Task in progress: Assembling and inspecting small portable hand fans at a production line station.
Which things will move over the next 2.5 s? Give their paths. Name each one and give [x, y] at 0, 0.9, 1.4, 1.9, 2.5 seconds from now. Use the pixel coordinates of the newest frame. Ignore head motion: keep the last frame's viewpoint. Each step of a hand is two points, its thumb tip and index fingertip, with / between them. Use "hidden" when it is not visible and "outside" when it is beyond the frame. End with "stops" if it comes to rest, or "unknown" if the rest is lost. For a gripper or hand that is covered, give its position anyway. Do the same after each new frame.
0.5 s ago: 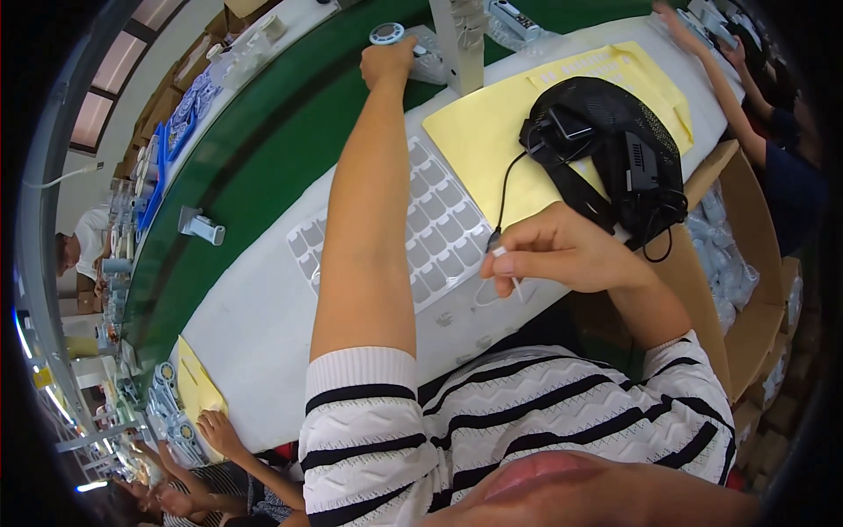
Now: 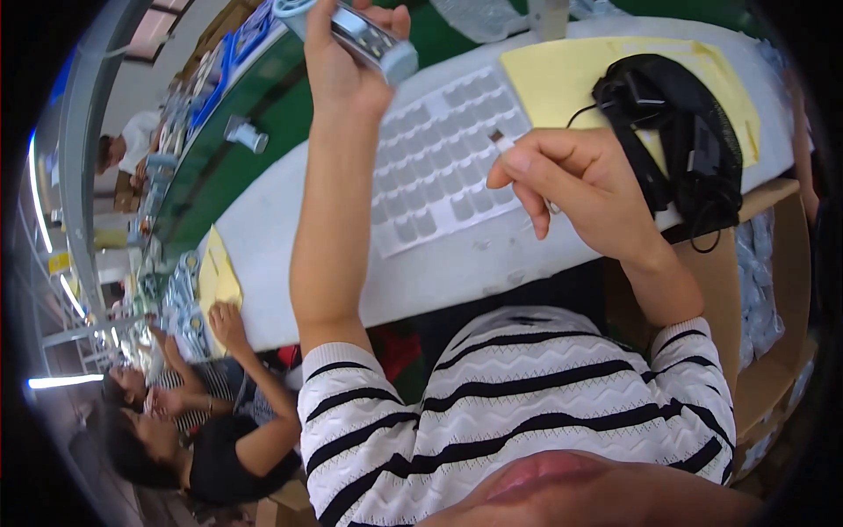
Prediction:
light blue hand fan: [349, 33] [310, 199] [356, 172] [214, 209] [252, 201]
white USB charging cable: [502, 142] [419, 220] [430, 183] [448, 177] [418, 164]
left hand: outside [274, 153]/[337, 113] [319, 130]/[340, 106] [222, 184]/[226, 172] [377, 14]/[380, 28]
right hand: [511, 160]/[498, 189] [429, 223]/[422, 259] [439, 172]/[434, 191] [444, 185]/[447, 198] [428, 161]/[430, 189]

